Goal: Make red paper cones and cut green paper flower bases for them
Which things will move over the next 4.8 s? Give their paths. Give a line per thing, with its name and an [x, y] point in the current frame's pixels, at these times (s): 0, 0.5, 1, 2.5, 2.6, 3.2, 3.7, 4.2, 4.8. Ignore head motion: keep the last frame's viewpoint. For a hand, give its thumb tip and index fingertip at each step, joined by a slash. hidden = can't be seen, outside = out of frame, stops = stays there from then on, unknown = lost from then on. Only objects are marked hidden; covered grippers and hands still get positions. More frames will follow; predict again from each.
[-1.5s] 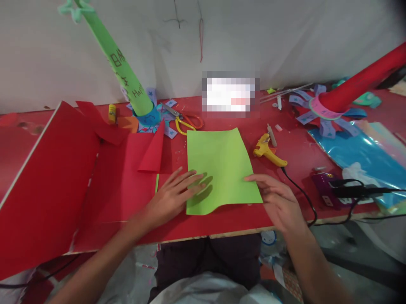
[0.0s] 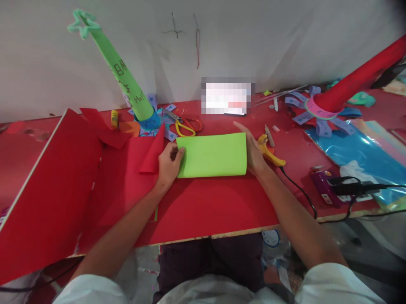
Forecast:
green paper sheet: [212, 155] [210, 161] [209, 160] [212, 163] stops
left hand: [185, 148]/[180, 152] [187, 150]/[181, 137] [185, 150]/[182, 140] [186, 148]/[183, 147] stops
right hand: [243, 135]/[233, 127] [228, 145]/[226, 138] [225, 150]/[226, 132] [228, 148]/[227, 141] [228, 148]/[227, 141] [228, 148]/[227, 142] [228, 148]/[227, 142] [228, 148]/[227, 141] [231, 144]/[227, 141]

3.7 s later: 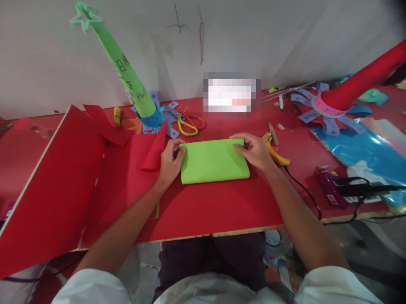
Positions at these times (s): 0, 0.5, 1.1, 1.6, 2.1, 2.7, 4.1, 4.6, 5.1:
right hand: [231, 146]/[229, 140] [231, 146]/[229, 139] [234, 141]/[229, 139] [233, 141]/[231, 136] [233, 143]/[230, 137] [234, 140]/[231, 138] stops

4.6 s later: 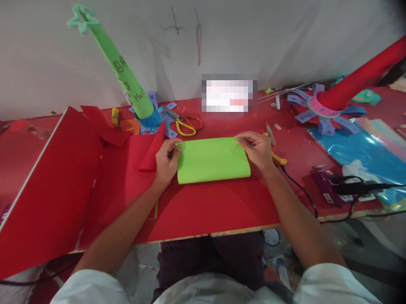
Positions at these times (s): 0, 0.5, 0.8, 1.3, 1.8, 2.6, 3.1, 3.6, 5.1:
left hand: [181, 145]/[181, 143] [184, 146]/[182, 145] [184, 146]/[182, 145] [185, 148]/[185, 147] [185, 154]/[189, 151] [184, 154]/[190, 153] [185, 157]/[197, 158] unknown
right hand: [235, 138]/[234, 139] [234, 140]/[234, 141] [233, 140]/[234, 142] [232, 144]/[234, 146] [232, 148]/[231, 150] [231, 149]/[233, 150] [232, 147]/[228, 151] [233, 148]/[228, 152] [209, 201]/[210, 179]

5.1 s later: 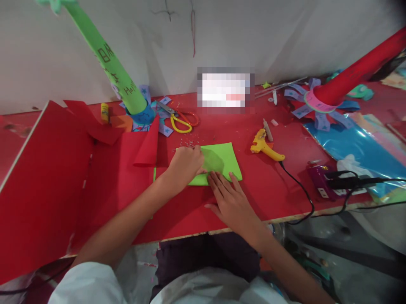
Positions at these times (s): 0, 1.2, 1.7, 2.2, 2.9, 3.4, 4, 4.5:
left hand: [202, 171]/[194, 160] [206, 213]/[207, 185] [206, 211]/[205, 187] [205, 210]/[207, 185] [226, 207]/[222, 184] [179, 208]/[177, 190] [194, 178]/[198, 178] [205, 185]/[202, 180]
right hand: [206, 200]/[207, 177] [217, 191]/[207, 185] [194, 162]/[185, 150] [210, 167]/[202, 152] [224, 170]/[216, 156] [225, 170]/[216, 157] [205, 159]/[195, 153] [220, 158]/[209, 152]

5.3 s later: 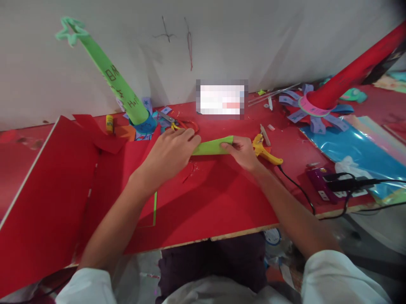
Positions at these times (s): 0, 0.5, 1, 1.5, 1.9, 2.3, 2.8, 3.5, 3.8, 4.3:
green paper sheet: [204, 148] [213, 153] [211, 130] [195, 135] [196, 157] [209, 140] [209, 141] [208, 141] [216, 132] [213, 135]
left hand: [189, 144]/[194, 147] [205, 147]/[208, 150] [162, 111]/[161, 114] [173, 123]/[170, 127] [183, 130]/[188, 120] [198, 143]/[207, 134] [197, 145]/[204, 129] [201, 144]/[211, 132] [177, 120]/[180, 116] [184, 131]/[179, 104]
right hand: [221, 145]/[218, 148] [217, 146]/[214, 153] [245, 128]/[237, 132] [223, 140]/[223, 138] [205, 157]/[206, 161] [217, 142]/[215, 142] [217, 141]/[217, 143] [217, 141]/[218, 146] [225, 135]/[226, 140] [223, 138]/[228, 149]

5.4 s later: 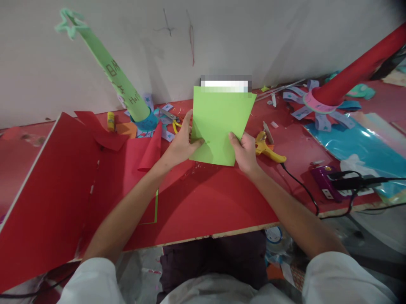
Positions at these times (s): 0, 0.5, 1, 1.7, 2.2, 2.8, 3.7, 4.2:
green paper sheet: [219, 126] [229, 117] [226, 121] [223, 122] [223, 123] [221, 132] [209, 149] [208, 159]
left hand: [202, 137]/[194, 109] [182, 113]/[185, 114] [209, 137]/[196, 109] [184, 114]/[183, 107] [203, 137]/[210, 132] [213, 149]/[211, 152] [200, 139]/[207, 127] [206, 145]/[208, 148]
right hand: [229, 132]/[233, 143] [238, 128]/[234, 131] [234, 130]/[232, 138] [233, 130]/[231, 136] [232, 130]/[230, 131] [228, 132]/[228, 131] [216, 141]/[224, 151] [218, 143]/[228, 153]

